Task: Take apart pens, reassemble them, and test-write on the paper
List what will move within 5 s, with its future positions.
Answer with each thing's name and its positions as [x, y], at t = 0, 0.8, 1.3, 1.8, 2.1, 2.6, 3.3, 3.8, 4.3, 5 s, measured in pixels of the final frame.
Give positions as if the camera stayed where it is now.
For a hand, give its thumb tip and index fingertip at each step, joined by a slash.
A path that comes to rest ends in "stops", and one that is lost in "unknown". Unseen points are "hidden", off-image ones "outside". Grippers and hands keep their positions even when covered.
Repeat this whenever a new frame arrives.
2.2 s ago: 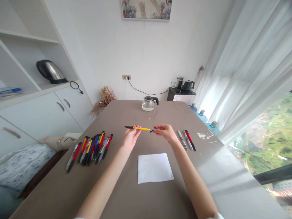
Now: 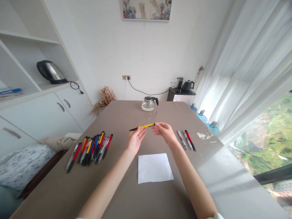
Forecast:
yellow pen with black grip: [142, 127] [154, 130] [174, 129] [170, 154] [164, 152] [165, 151] [165, 151] [165, 151] [169, 150] [163, 156]
black pen clicker cap: [155, 124] [165, 127] [189, 131] [182, 154] [174, 145] [173, 146] [174, 145] [173, 145] [181, 145] [164, 168]
left hand: [140, 128]/[141, 127] [151, 136]/[152, 137] [179, 183]/[170, 165] outside/[165, 173] stops
right hand: [157, 124]/[155, 126] [152, 128]/[150, 126] [162, 126]/[165, 127] [156, 152]/[158, 153] [155, 153]/[159, 157] [156, 153]/[159, 157] [157, 154]/[159, 157] [157, 154]/[159, 158] [159, 150]/[161, 155] [161, 148]/[160, 143]

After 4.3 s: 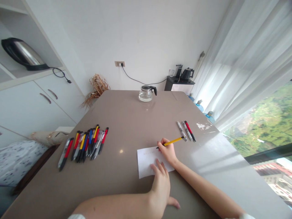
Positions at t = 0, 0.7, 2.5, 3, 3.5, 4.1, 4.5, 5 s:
yellow pen with black grip: [170, 143] [177, 160] hidden [205, 130] [204, 137] [200, 132] stops
black pen clicker cap: [183, 137] [166, 161] [159, 107] [186, 120] stops
left hand: [179, 210]/[166, 168] [179, 210]/[166, 166] [146, 122]/[146, 115] [142, 120]/[144, 117] stops
right hand: [159, 143]/[161, 148] [161, 141]/[161, 136] [172, 128]/[174, 132] [194, 129]/[198, 133] [191, 133]/[198, 136] [191, 131]/[192, 132] [192, 132]/[192, 131] [191, 130]/[191, 129]

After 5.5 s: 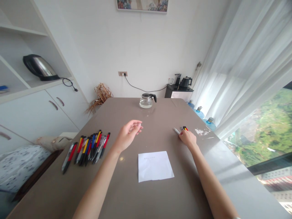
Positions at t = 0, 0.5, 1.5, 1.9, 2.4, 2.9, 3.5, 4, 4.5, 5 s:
red pen barrel: [106, 142] [106, 142] [106, 142] [106, 142] [105, 143] [110, 143] [117, 142] [148, 137] [146, 141] [148, 141]
black pen clicker cap: [109, 134] [109, 134] [109, 134] [109, 134] [108, 134] [111, 133] [121, 129] [153, 134] hidden hidden
black pen grip section: [102, 153] [102, 153] [102, 153] [102, 153] [102, 152] [107, 152] [114, 152] [121, 150] [129, 148] [128, 147]
silver pen: [177, 133] [187, 137] [183, 131] [182, 131] [182, 130] [182, 130] [184, 133] [186, 136] stops
silver pen with black top: [187, 137] [187, 137] [184, 130] [184, 129] hidden hidden hidden [188, 136] stops
left hand: [140, 125]/[142, 124] [140, 125]/[142, 124] [124, 121]/[125, 121] [108, 132]/[107, 134] [110, 135]/[108, 135] [113, 134]/[110, 135] [124, 130]/[121, 131] [152, 136]/[154, 135] [154, 139]/[154, 143] [154, 140]/[153, 144]
right hand: [181, 135]/[182, 136] [187, 130]/[184, 129] [187, 135]/[186, 135] [185, 135]/[185, 135] [182, 132]/[184, 134] [181, 131]/[184, 134] [179, 130]/[183, 134] [162, 132]/[160, 139] [155, 137]/[159, 144] [155, 137]/[158, 145]

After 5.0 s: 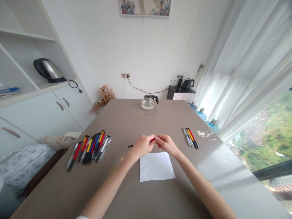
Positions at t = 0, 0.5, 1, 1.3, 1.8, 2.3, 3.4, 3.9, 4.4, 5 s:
red pen barrel: [150, 141] [150, 141] [149, 141] [149, 140] [149, 134] [149, 133] [144, 132] [150, 130] [150, 132] [151, 133]
black pen clicker cap: hidden hidden hidden [158, 136] [165, 138] [166, 140] hidden hidden hidden hidden
black pen grip section: [130, 146] [130, 146] [130, 145] [129, 146] hidden hidden [153, 142] [161, 133] stops
left hand: [156, 140]/[154, 144] [156, 141]/[154, 144] [155, 140]/[152, 143] [155, 139]/[151, 142] [150, 136]/[152, 134] [149, 136]/[150, 130] [144, 128]/[142, 128] [147, 130]/[147, 130] [148, 132]/[147, 135] [148, 132]/[143, 139]
right hand: [156, 138]/[159, 146] [156, 138]/[159, 146] [157, 138]/[158, 145] [162, 135]/[158, 134] [168, 136]/[165, 135] [168, 137]/[165, 136] [160, 135]/[157, 143] [165, 130]/[165, 139] stops

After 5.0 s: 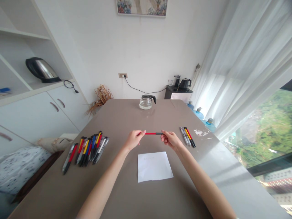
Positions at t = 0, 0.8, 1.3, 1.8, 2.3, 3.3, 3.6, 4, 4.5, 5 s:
red pen barrel: [149, 133] [152, 134] [151, 137] [149, 141] stops
black pen grip section: [159, 133] [163, 134] [156, 137] stops
left hand: [145, 132]/[140, 139] [149, 137]/[150, 136] [153, 139]/[153, 141] [153, 137]/[151, 145] [154, 139]/[154, 144] stops

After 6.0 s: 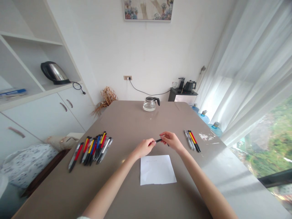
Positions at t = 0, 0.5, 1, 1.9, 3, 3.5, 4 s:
black pen grip section: [159, 141] [159, 140] [159, 140] [161, 137] [165, 143] stops

